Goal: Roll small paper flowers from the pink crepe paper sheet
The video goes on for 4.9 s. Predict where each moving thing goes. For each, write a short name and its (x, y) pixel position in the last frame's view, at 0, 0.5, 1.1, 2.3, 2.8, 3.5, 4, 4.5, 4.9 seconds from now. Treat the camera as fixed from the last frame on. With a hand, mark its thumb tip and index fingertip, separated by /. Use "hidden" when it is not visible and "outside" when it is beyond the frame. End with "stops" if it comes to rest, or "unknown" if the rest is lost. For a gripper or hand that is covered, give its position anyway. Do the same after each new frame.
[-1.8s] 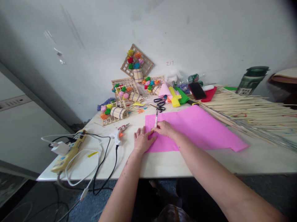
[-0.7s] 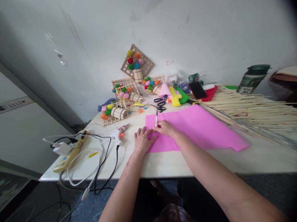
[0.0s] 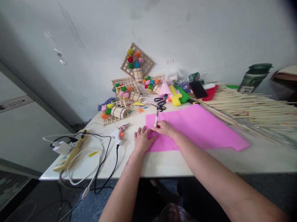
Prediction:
white pen: (156, 120) (156, 119) (157, 120) (160, 132) (159, 133) (167, 129) stops
small round yellow cap: hidden hidden hidden (153, 129) (153, 129) (159, 125) (159, 127) stops
left hand: (157, 137)/(152, 130) (157, 136)/(152, 130) (156, 136)/(151, 130) (155, 136)/(149, 128) (155, 136)/(149, 129) (155, 136)/(149, 129) (155, 136)/(149, 129) (155, 132)/(149, 123) (161, 133)/(155, 126)
right hand: (152, 128)/(152, 128) (152, 128)/(154, 129) (151, 129)/(154, 129) (155, 129)/(151, 128) (154, 129)/(151, 128) (160, 125)/(157, 123) (160, 128)/(157, 127) (163, 125)/(160, 123) (163, 126)/(161, 123)

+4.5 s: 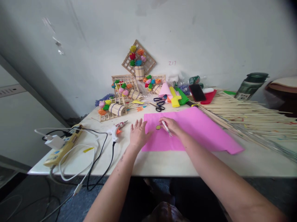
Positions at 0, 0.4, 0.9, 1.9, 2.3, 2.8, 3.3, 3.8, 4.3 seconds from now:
white pen: (167, 128) (165, 129) (165, 130) (165, 131) (166, 130) (165, 131) (166, 127) (170, 118) (166, 118)
left hand: (153, 131)/(148, 122) (158, 132)/(153, 125) (158, 133)/(156, 128) (163, 135)/(161, 129) (164, 136)/(160, 128) (164, 136)/(160, 128) (165, 137)/(161, 129) stops

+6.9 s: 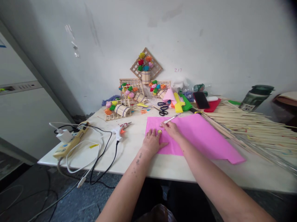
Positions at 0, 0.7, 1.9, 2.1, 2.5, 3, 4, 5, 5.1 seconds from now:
white pen: (171, 119) (173, 118) (168, 124) (166, 120) (163, 120) stops
right hand: (162, 123)/(161, 125) (163, 122)/(163, 125) (161, 126)/(159, 125) (158, 127)/(159, 128) stops

